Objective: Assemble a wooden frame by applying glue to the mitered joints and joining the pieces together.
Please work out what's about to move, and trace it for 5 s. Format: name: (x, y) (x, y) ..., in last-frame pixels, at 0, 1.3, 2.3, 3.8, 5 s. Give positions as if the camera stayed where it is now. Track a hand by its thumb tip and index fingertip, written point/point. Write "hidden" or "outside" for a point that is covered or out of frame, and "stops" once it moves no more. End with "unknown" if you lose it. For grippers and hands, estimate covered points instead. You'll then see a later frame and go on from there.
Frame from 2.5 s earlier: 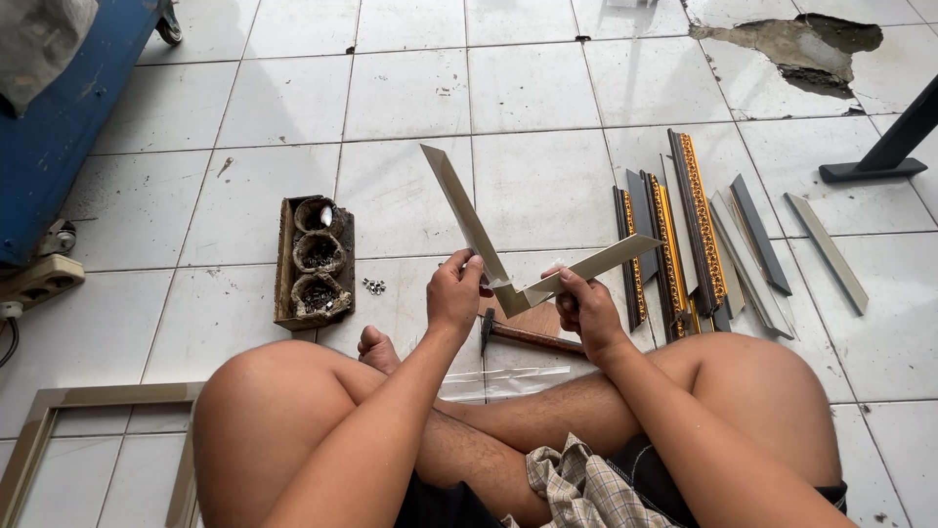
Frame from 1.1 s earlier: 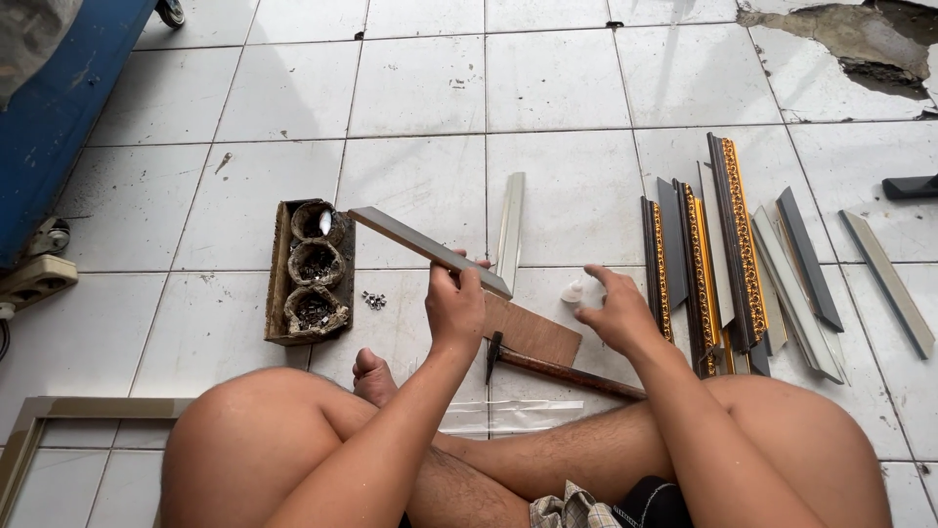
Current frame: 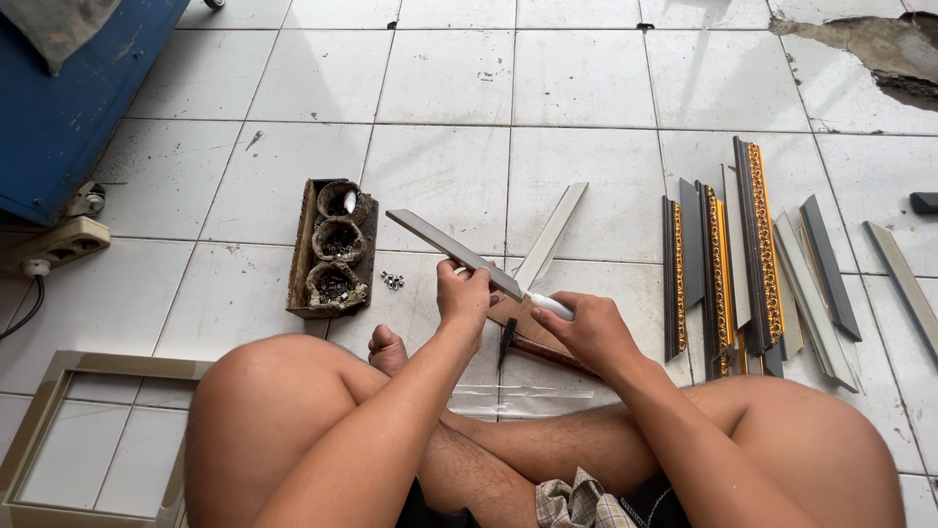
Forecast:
small white glue bottle: (551, 307) (551, 303) (552, 307) (601, 301) (601, 301)
right hand: (533, 312)/(543, 306) (532, 305)/(539, 297) (535, 309)/(540, 303) (560, 332)/(568, 324) (556, 292)/(563, 304)

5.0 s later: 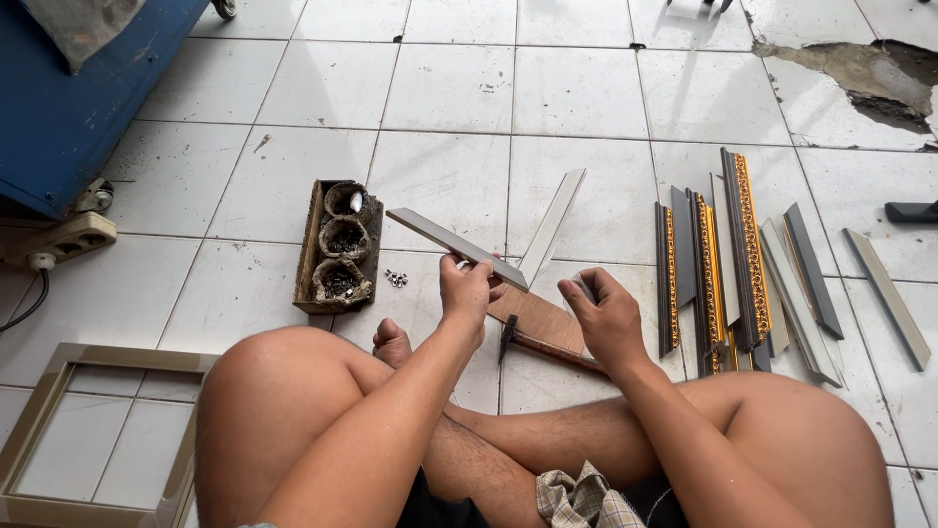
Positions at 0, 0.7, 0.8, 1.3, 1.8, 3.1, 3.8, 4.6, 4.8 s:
L-shaped joined frame half: (488, 263) (488, 262) (488, 264) (488, 261) (488, 261) (475, 259) (573, 266) (526, 273) (525, 273)
left hand: (488, 267)/(465, 257) (491, 264)/(469, 254) (491, 264)/(469, 255) (496, 269)/(478, 257) (497, 271)/(478, 258) (473, 262)/(451, 252) (570, 292)/(569, 260) (527, 281)/(518, 275) (525, 274)/(517, 277)
right hand: (564, 282)/(569, 293) (552, 297)/(535, 284) (553, 298)/(534, 284) (546, 303)/(526, 287) (548, 307)/(530, 286) (538, 321)/(529, 325) (553, 291)/(553, 291) (575, 278)/(575, 292) (573, 277)/(575, 292)

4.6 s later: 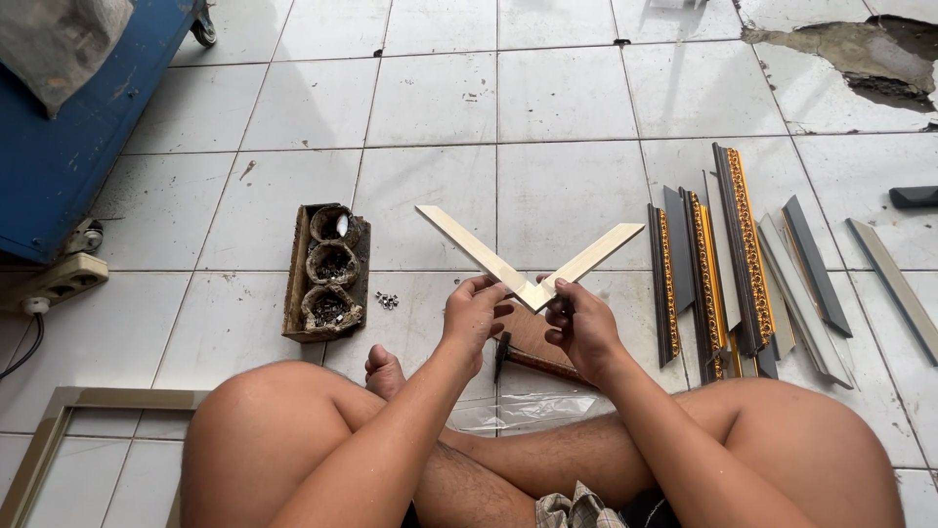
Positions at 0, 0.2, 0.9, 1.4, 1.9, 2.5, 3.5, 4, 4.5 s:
L-shaped joined frame half: (510, 277) (509, 278) (513, 275) (518, 281) (508, 274) (537, 263) stops
flat brown wooden board: (528, 334) (528, 334) (528, 334) (529, 344) (534, 371) (564, 362) stops
small hammer: (548, 368) (548, 368) (548, 368) (548, 368) (562, 403) (591, 392) stops
long cream mitered frame strip: (806, 301) (806, 301) (806, 301) (806, 301) (806, 301) (806, 301) (806, 301) (822, 294) (876, 284)
left hand: (508, 287)/(501, 281) (505, 280)/(499, 283) (505, 290)/(506, 286) (517, 369)/(521, 331) (526, 389)/(522, 360) (534, 308)/(527, 343) (574, 300)/(570, 301) (561, 290)/(562, 295) (565, 285)/(563, 293)
right hand: (555, 281)/(556, 295) (553, 280)/(556, 295) (562, 278)/(563, 292) (566, 278)/(552, 290) (568, 279)/(561, 287) (591, 301)/(579, 289) outside (889, 370)/(919, 343) outside

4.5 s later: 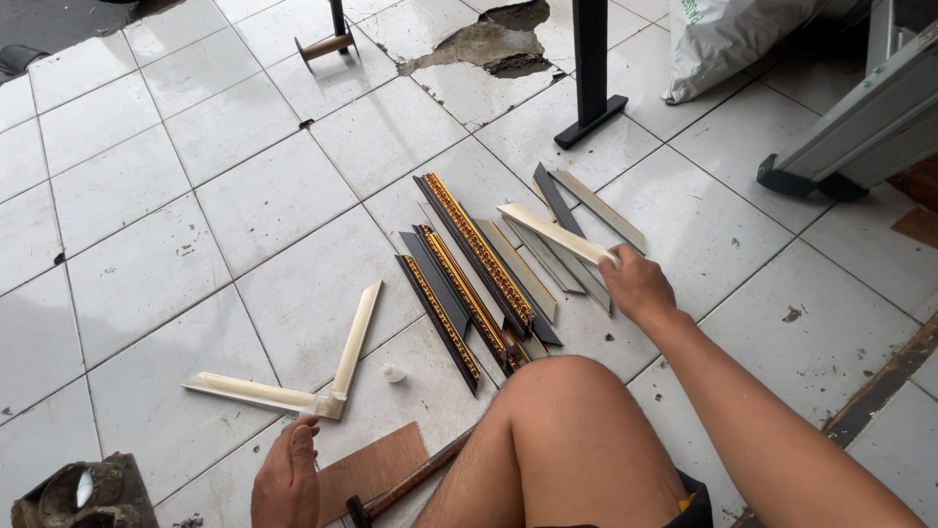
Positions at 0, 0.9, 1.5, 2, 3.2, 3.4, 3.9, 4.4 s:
long cream mitered frame strip: (558, 235) (489, 208) (261, 423) (264, 418) (315, 374) (351, 382) (351, 406) (285, 421)
short cream mitered frame strip: (582, 276) (486, 253) (253, 403) (264, 421) (284, 424) (290, 425) (247, 425) (162, 470)
left hand: (299, 425)/(320, 420) (283, 438)/(315, 428) (295, 427)/(297, 424) (294, 429)/(286, 431) (254, 433)/(300, 433) (290, 442)/(313, 441) (287, 423)/(280, 428) (214, 444)/(200, 464)
right hand: (606, 258)/(607, 265) (499, 260)/(511, 278) (295, 489)/(312, 456) (348, 366)/(365, 383) (302, 432)/(324, 423) (306, 417)/(330, 415) (297, 429)/(308, 420) (315, 426)/(322, 425)

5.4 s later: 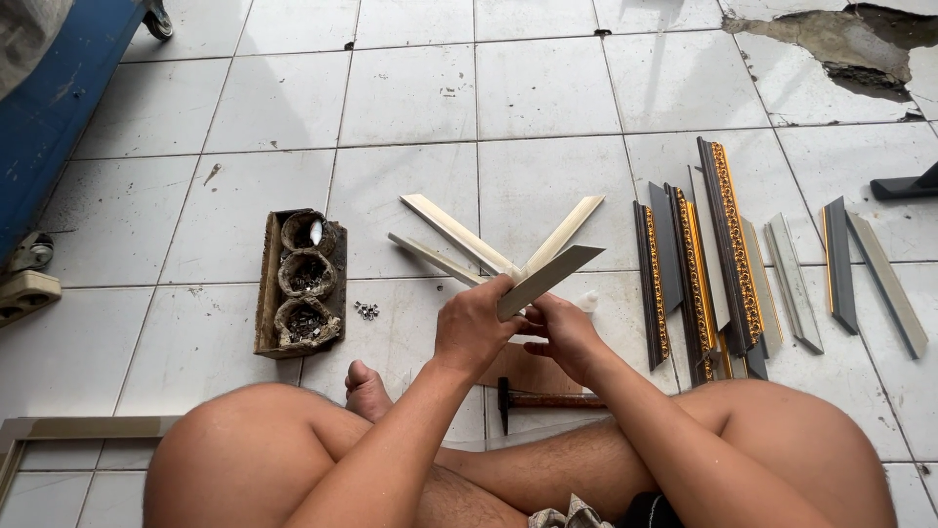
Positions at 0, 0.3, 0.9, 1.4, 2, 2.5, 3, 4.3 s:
long cream mitered frame strip: (460, 271) (457, 271) (474, 286) (450, 270) (454, 266) (452, 265) (480, 279) (461, 277)
short cream mitered frame strip: (539, 283) (530, 271) (457, 261) (498, 258) (497, 259) (464, 280) (472, 291) (446, 266)
left hand: (523, 322)/(514, 296) (519, 308)/(510, 291) (481, 293)/(468, 286) (506, 310)/(492, 284) (509, 301)/(490, 279) (502, 299)/(472, 295) (517, 317)/(487, 305) (454, 273)/(457, 284)
right hand: (529, 298)/(510, 300) (522, 294)/(511, 290) (511, 307)/(511, 293) (516, 310)/(514, 286) (524, 302)/(518, 280) (523, 308)/(502, 289) (515, 302)/(513, 292) (516, 312)/(521, 285)

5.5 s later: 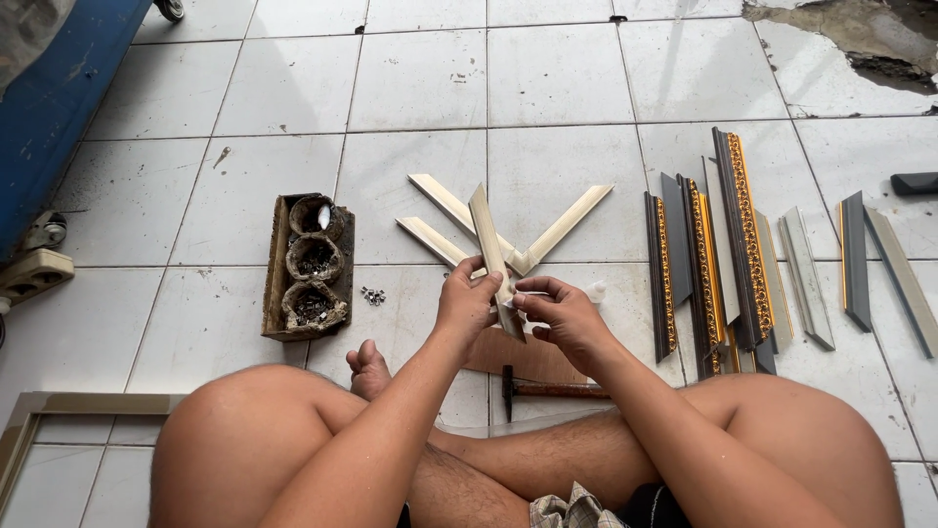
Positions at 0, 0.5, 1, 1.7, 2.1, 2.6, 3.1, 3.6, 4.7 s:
long cream mitered frame strip: (446, 249) (446, 249) (446, 249) (446, 249) (446, 267) (444, 264) (441, 269) (448, 266) (448, 264)
short cream mitered frame strip: (495, 264) (486, 254) (476, 248) (554, 245) stops
left hand: (500, 276)/(494, 259) (492, 269)/(480, 255) (474, 260)/(463, 244) (494, 283)/(486, 264) (507, 342)/(515, 340) (507, 314)/(512, 294) (511, 316)/(515, 300) (512, 313)/(517, 297) (514, 311)/(519, 292)
right hand: (510, 299)/(516, 287) (497, 328)/(517, 315) (494, 335)/(494, 310) (543, 289)/(544, 294) (543, 290)/(543, 311) (545, 296)/(544, 323) (544, 295)/(544, 318) (541, 296)/(541, 317) (537, 292)/(542, 307)

